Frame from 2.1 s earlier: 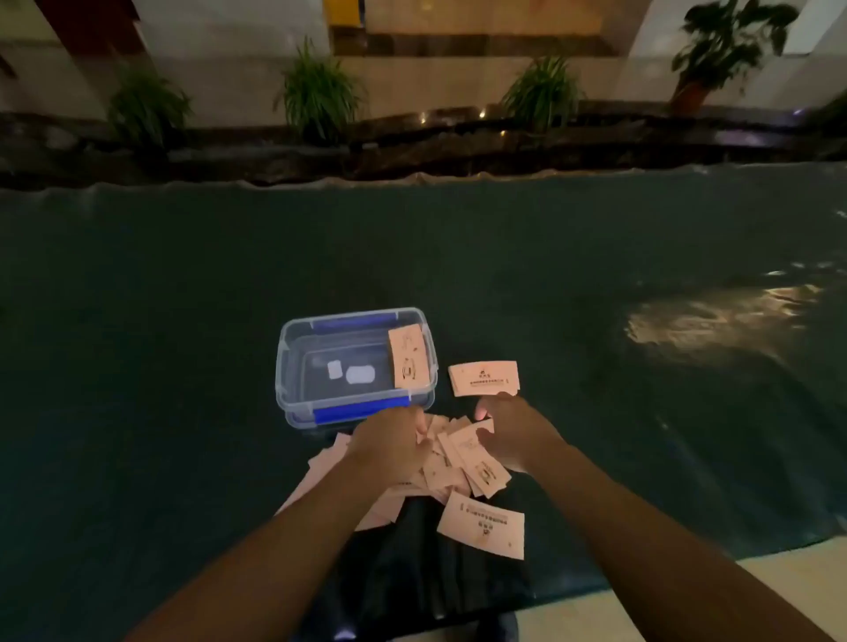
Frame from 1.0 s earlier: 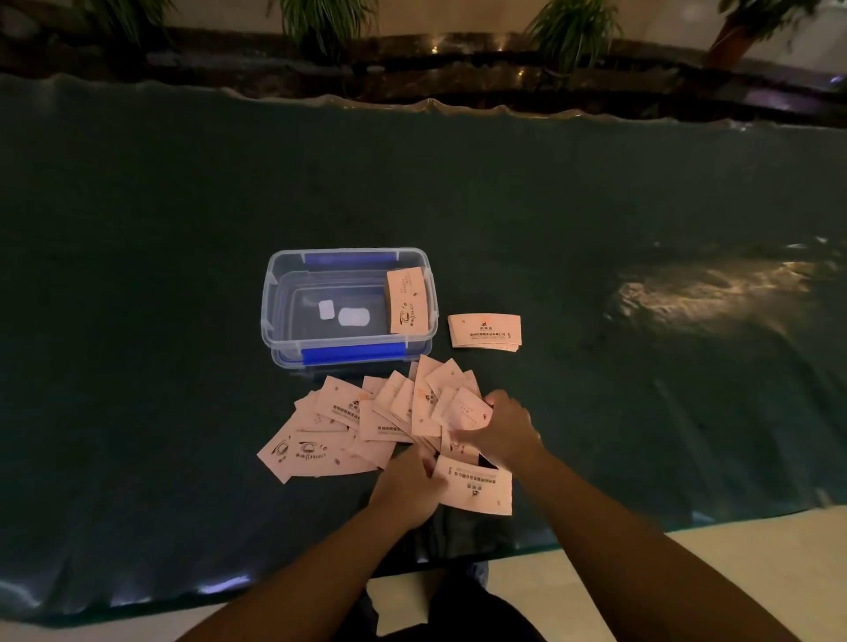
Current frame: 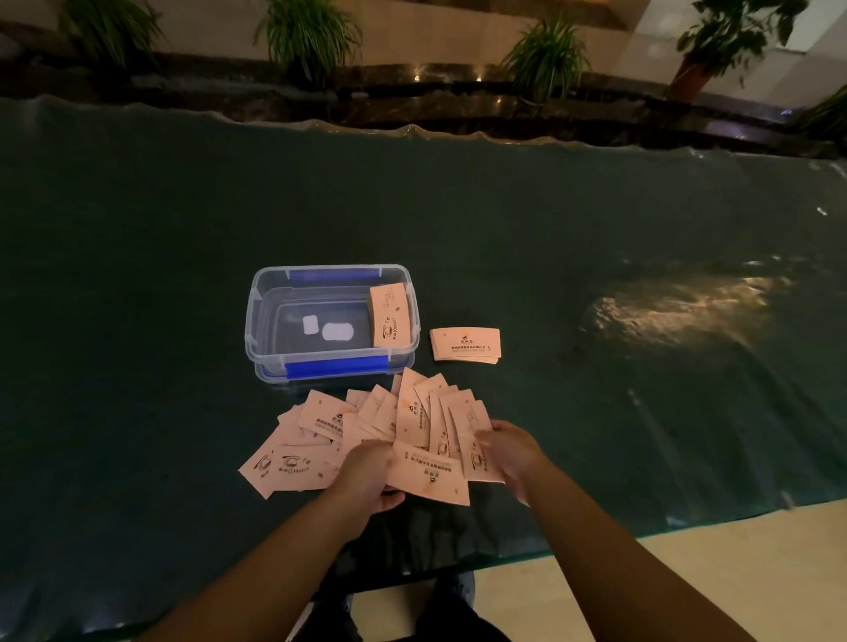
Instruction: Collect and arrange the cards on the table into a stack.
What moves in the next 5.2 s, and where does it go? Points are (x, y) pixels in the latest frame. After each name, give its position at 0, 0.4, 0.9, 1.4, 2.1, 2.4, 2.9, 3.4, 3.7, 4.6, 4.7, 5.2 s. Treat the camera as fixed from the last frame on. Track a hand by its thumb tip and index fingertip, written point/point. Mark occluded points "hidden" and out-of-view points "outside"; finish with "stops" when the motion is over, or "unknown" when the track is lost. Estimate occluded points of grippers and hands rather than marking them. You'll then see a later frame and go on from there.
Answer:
bunch of pink cards: (426, 439) (425, 432) (444, 425) (477, 439) (460, 433) (483, 432) (431, 429) (427, 432) (463, 436) (423, 427) stops
left hand: (389, 456)/(398, 456) (432, 468)/(434, 464) (457, 429)/(431, 404) (469, 447)/(461, 422) (450, 420)/(420, 384) (439, 442)/(435, 390) (388, 431)/(373, 400) (402, 441)/(397, 407) (411, 449)/(402, 410) (412, 441)/(387, 407) (416, 447)/(396, 412) (401, 447)/(384, 423)
right hand: (480, 438)/(472, 433) (482, 416)/(463, 427) (468, 431)/(491, 407) (495, 450)/(489, 437) (466, 435)/(479, 421) (496, 439)/(496, 421) (477, 437)/(446, 409) (467, 447)/(442, 411) (473, 434)/(470, 427) (434, 424)/(438, 409) (436, 427)/(436, 408) (435, 432)/(436, 408)

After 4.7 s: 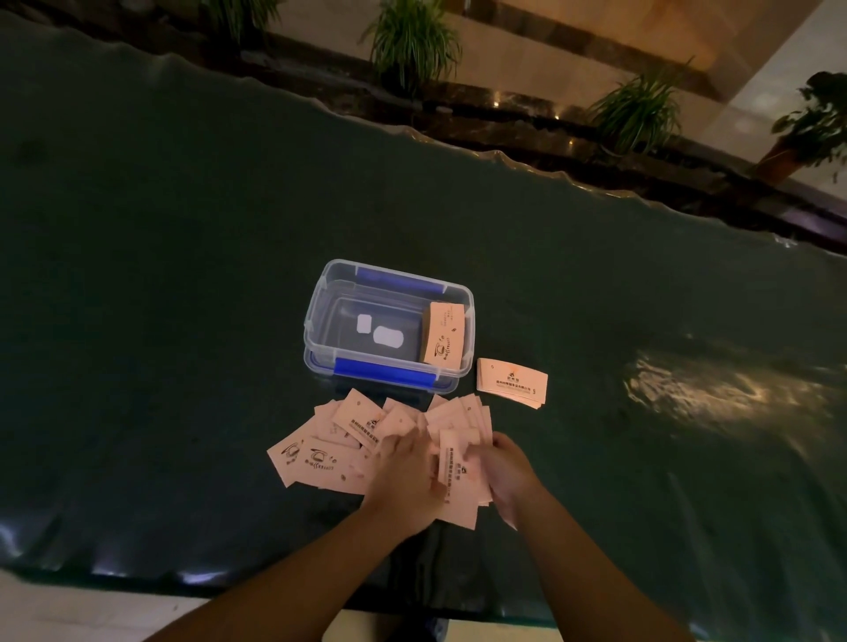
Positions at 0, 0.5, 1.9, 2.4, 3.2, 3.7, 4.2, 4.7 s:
bunch of pink cards: (454, 454) (452, 459) (445, 465) (454, 466) (410, 464) (409, 471) (404, 475) (401, 488)
left hand: (444, 474)/(430, 432) (430, 470)/(417, 440) (415, 466)/(397, 433) (408, 474)/(397, 438) (382, 459)/(373, 443) (406, 462)/(389, 423) (395, 468)/(386, 426) (351, 491)/(347, 439)
right hand: (467, 458)/(470, 439) (465, 463)/(469, 439) (460, 471)/(452, 455) (472, 469)/(464, 451) (411, 461)/(415, 427) (412, 468)/(422, 441) (392, 469)/(396, 439) (407, 474)/(402, 466)

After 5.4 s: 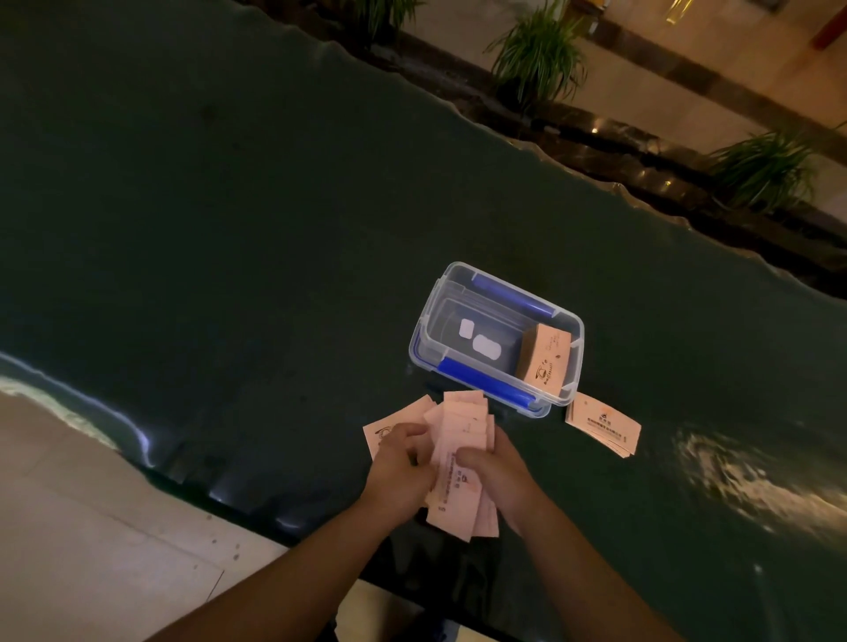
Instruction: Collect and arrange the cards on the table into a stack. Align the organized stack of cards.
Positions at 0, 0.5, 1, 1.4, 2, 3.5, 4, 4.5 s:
bunch of pink cards: (458, 466) (438, 455) (424, 440) (414, 442) (429, 407) (636, 428) (618, 422) (643, 438)
left hand: (430, 461)/(427, 431) (433, 430)/(428, 400) (435, 419)/(407, 403) (432, 423)/(424, 425) (427, 393)/(445, 390) (642, 421)/(606, 416) (628, 412)/(565, 399) (657, 444)/(601, 401)
right hand: (454, 460)/(465, 424) (438, 448)/(452, 425) (432, 427)/(431, 413) (430, 423)/(416, 411) (444, 382)/(439, 374) (660, 429)/(645, 424) (641, 425)/(645, 419) (662, 453)/(661, 444)

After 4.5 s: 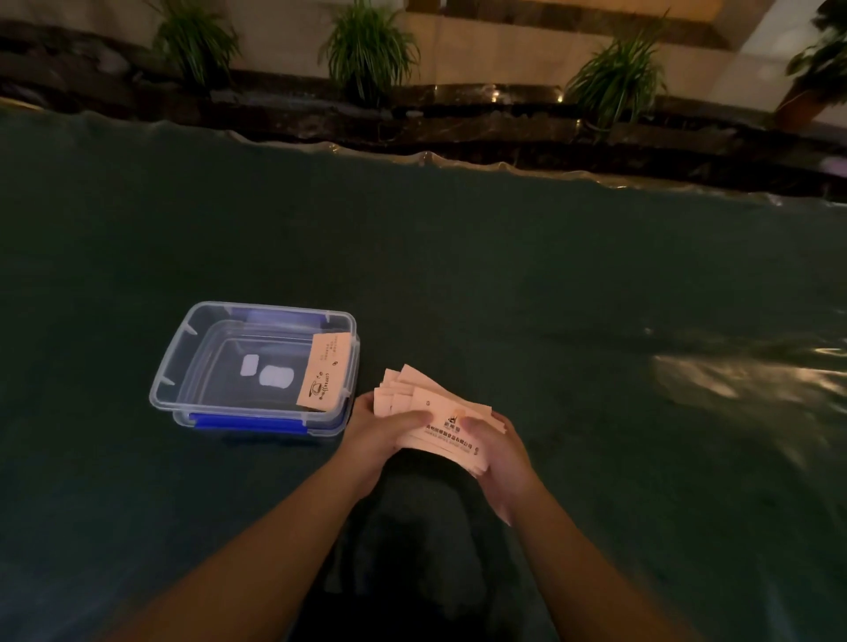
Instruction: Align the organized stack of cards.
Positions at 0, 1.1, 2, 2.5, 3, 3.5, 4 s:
bunch of pink cards: (438, 418) (431, 447) (446, 429) (423, 450) (423, 455) (428, 456) (420, 448)
left hand: (434, 425)/(394, 394) (417, 382)/(436, 392) (455, 481)/(454, 402) (440, 505)/(423, 408) (434, 521)/(410, 394) (438, 505)/(422, 405) (429, 498)/(423, 424)
right hand: (458, 428)/(471, 415) (447, 470)/(454, 433) (446, 488)/(445, 432) (413, 510)/(446, 414) (407, 517)/(446, 407) (417, 502)/(446, 415) (411, 505)/(426, 427)

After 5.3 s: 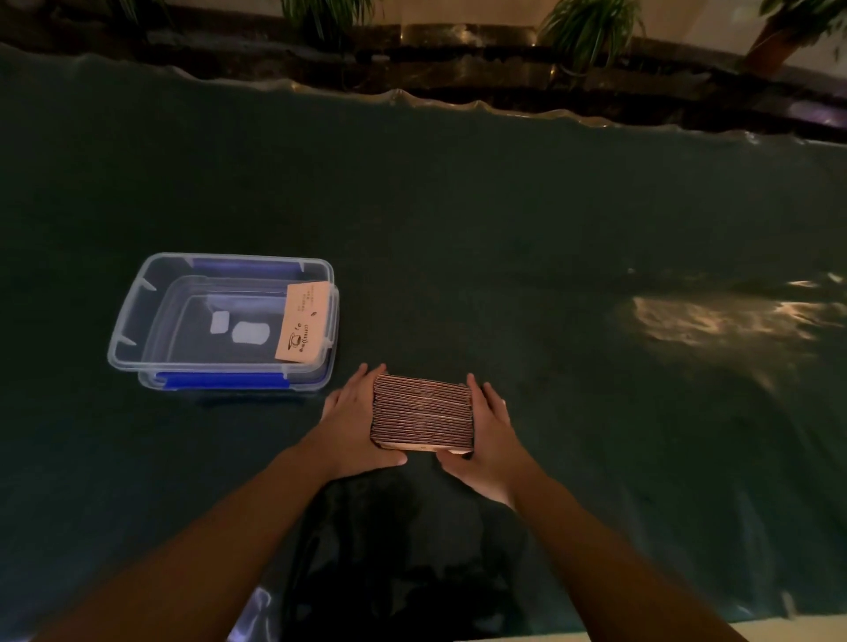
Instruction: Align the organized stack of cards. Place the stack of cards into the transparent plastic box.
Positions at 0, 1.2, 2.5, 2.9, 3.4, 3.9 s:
bunch of pink cards: (422, 413) (423, 412) (245, 297) (200, 288) (227, 315) (231, 319)
left hand: (411, 454)/(384, 358) (414, 454)/(388, 362) (223, 300)/(246, 268) (190, 271)/(202, 271) (222, 290)/(231, 302) (225, 302)/(234, 316)
right hand: (434, 452)/(469, 371) (429, 453)/(459, 384) (245, 300)/(268, 276) (204, 284)/(211, 288) (227, 309)/(238, 323) (234, 311)/(248, 311)

